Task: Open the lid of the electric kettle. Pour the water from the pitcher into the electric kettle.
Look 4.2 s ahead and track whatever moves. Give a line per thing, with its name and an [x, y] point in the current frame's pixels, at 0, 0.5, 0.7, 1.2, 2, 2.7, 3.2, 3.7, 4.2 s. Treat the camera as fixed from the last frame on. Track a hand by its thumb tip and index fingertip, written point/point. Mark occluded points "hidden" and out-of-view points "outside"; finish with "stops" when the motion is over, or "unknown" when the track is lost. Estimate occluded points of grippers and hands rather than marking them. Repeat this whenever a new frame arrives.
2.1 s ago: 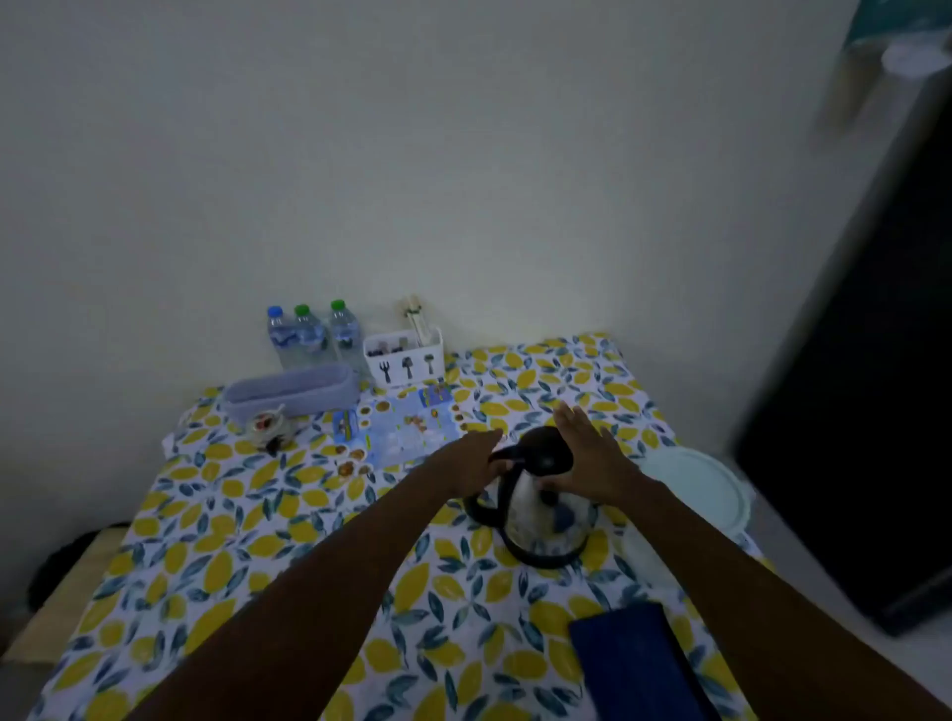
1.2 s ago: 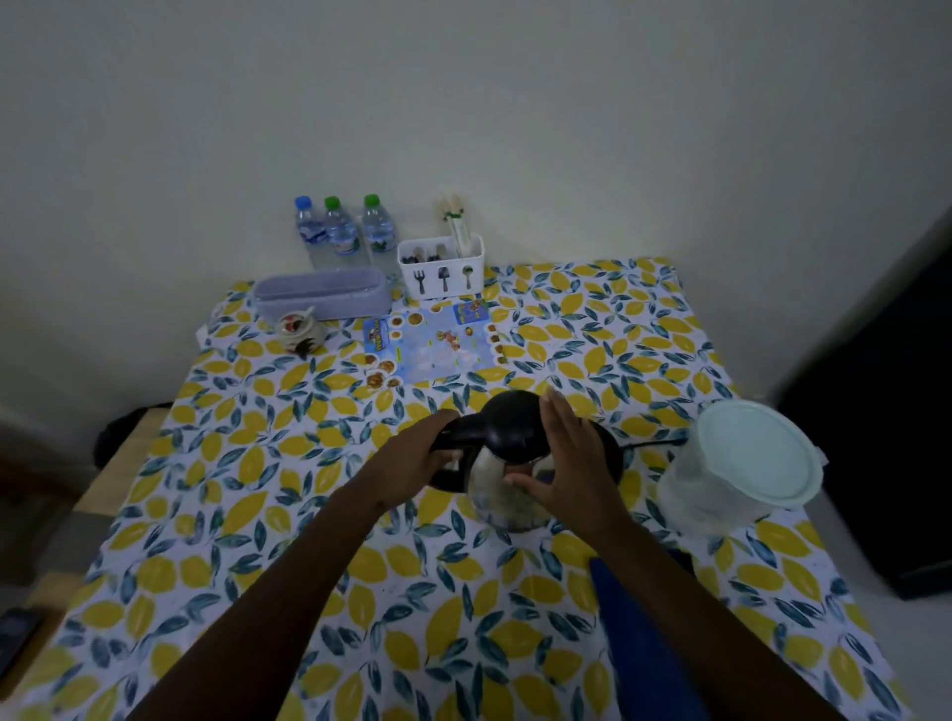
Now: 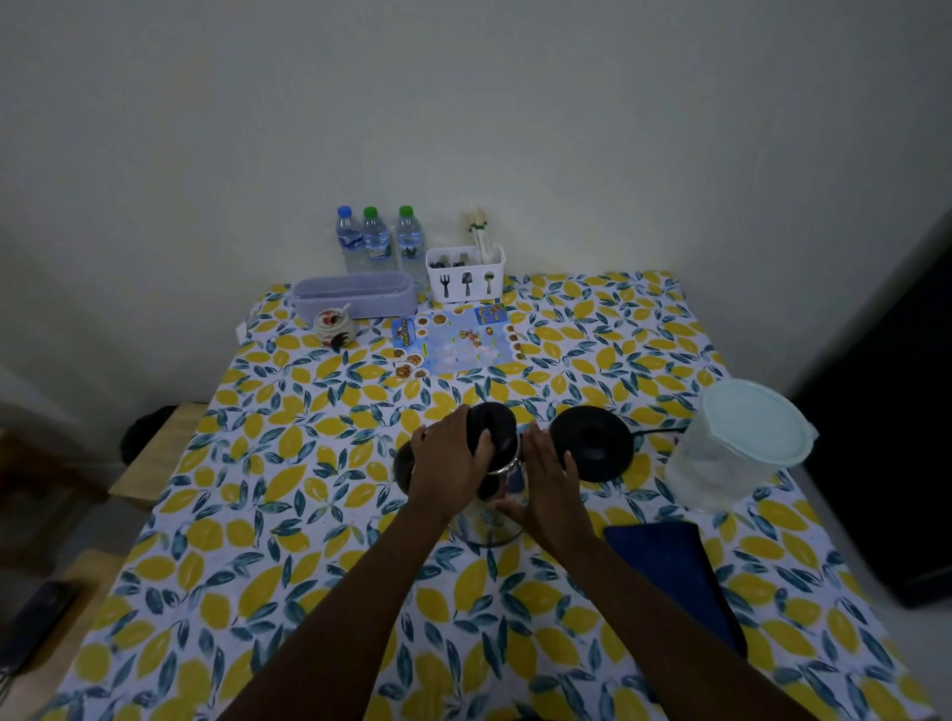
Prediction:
steel electric kettle with black lid and handle: [489, 483] [476, 485] [476, 485] [471, 471] stops
translucent pitcher with mint lid: [735, 446] [735, 446] [735, 446] [735, 446] [735, 446] [724, 450] [652, 437] [585, 415] [581, 414]
left hand: [480, 428]/[468, 409] [401, 419]/[406, 407] [407, 419]/[388, 401] [536, 469]/[541, 435] [798, 472]/[774, 416] [757, 485]/[780, 422] [691, 467]/[684, 387] [601, 451]/[572, 366] [593, 453]/[553, 375]
right hand: [488, 497]/[525, 436] [487, 500]/[519, 439] [488, 501]/[520, 440] [575, 516]/[606, 466] [818, 420]/[801, 426] [773, 429]/[804, 458] [691, 384]/[721, 414] [606, 348]/[634, 376] [584, 351]/[620, 372]

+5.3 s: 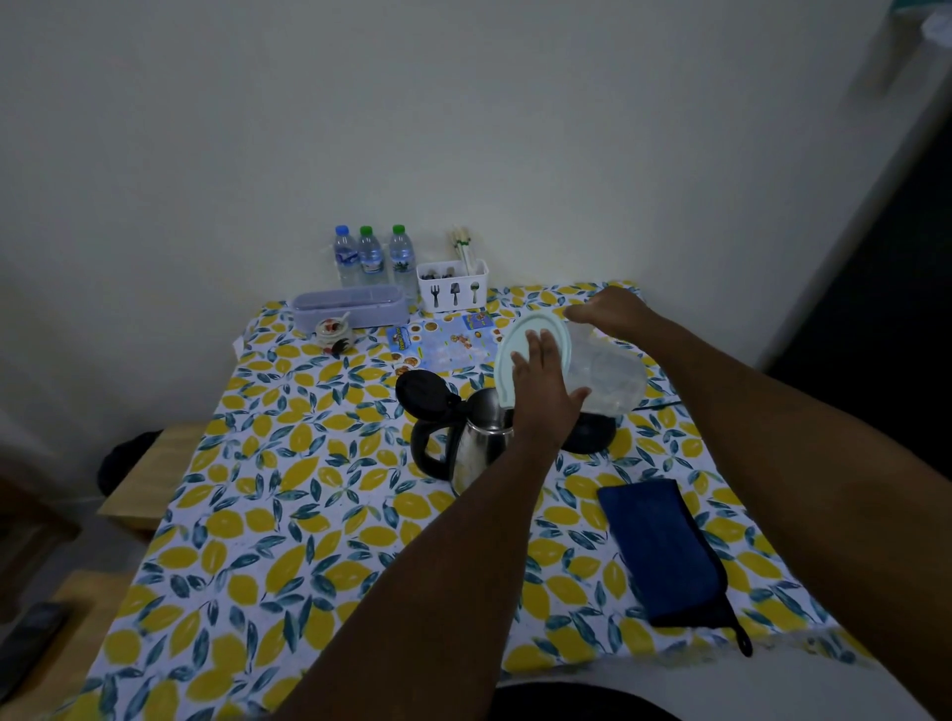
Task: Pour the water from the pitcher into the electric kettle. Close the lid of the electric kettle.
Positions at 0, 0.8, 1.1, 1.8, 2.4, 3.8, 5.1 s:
steel electric kettle with black lid and handle: [478, 442] [478, 442] [478, 442] [478, 442] [478, 442] [478, 442] [499, 451]
translucent pitcher with mint lid: [577, 367] [575, 367] [573, 367] [575, 378] [659, 394] [696, 395] [696, 395]
left hand: [589, 391]/[541, 335] [587, 389]/[536, 336] [585, 390]/[535, 337] [590, 400]/[558, 338] [674, 412]/[678, 356] [662, 423]/[659, 394] [508, 417]/[504, 385]
right hand: [566, 315]/[601, 326] [562, 317]/[596, 324] [561, 317]/[594, 322] [580, 323]/[600, 338] [693, 356]/[702, 373] [697, 429]/[735, 389] [510, 450]/[537, 402]

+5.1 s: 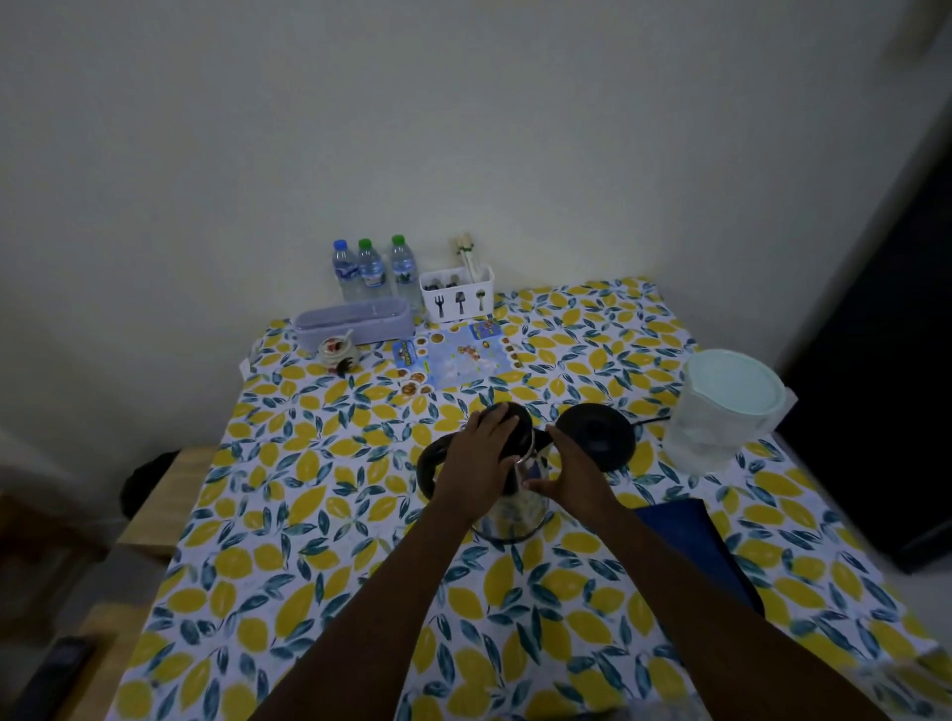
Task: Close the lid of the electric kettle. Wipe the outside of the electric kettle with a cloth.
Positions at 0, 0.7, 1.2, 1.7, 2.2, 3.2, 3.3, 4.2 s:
steel electric kettle with black lid and handle: [510, 479] [520, 482] [497, 470] [497, 470] [497, 470] [484, 485] [485, 480] [504, 474]
dark blue cloth: [699, 547] [699, 547] [699, 547] [690, 561] [612, 466] [505, 427] [503, 426] [537, 438]
left hand: [516, 450]/[511, 414] [529, 439]/[512, 409] [599, 537]/[599, 509] [610, 539]/[610, 515] [544, 464]/[548, 441] [463, 447]/[455, 432] [463, 446]/[453, 432] [510, 456]/[491, 422]
right hand: [520, 483]/[547, 427] [535, 489]/[557, 430] [642, 564]/[656, 521] [678, 551]/[669, 518] [609, 446]/[605, 415] [481, 456]/[478, 425] [475, 447]/[475, 420] [510, 403]/[512, 418]

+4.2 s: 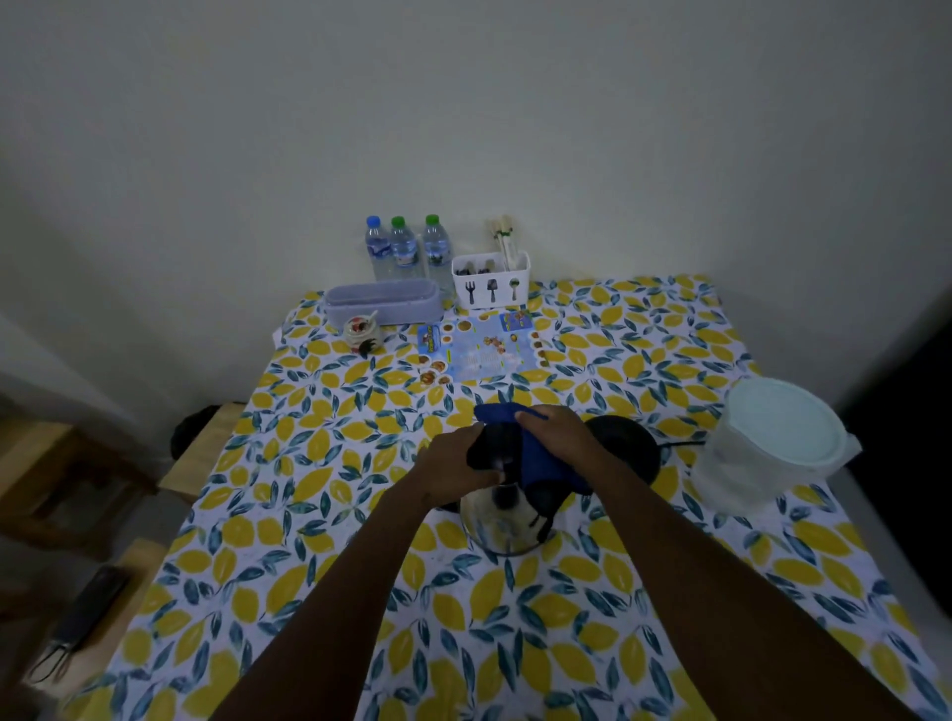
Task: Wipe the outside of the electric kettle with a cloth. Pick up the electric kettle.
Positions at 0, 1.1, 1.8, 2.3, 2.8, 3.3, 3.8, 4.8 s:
dark blue cloth: [538, 458] [523, 514] [549, 459] [547, 480] [514, 533] [717, 566] [717, 604] [711, 597]
left hand: [505, 476]/[492, 433] [505, 473]/[487, 426] [506, 471]/[483, 423] [506, 470]/[484, 422] [507, 470]/[481, 425] [616, 552]/[616, 507] [615, 591]/[612, 538] [443, 468]/[443, 437]
right hand: [517, 414]/[519, 429] [544, 498]/[553, 487] [540, 403]/[519, 431] [537, 433]/[521, 446] [555, 526]/[563, 518] [700, 567]/[714, 541] [663, 592]/[677, 571] [484, 499]/[507, 431]

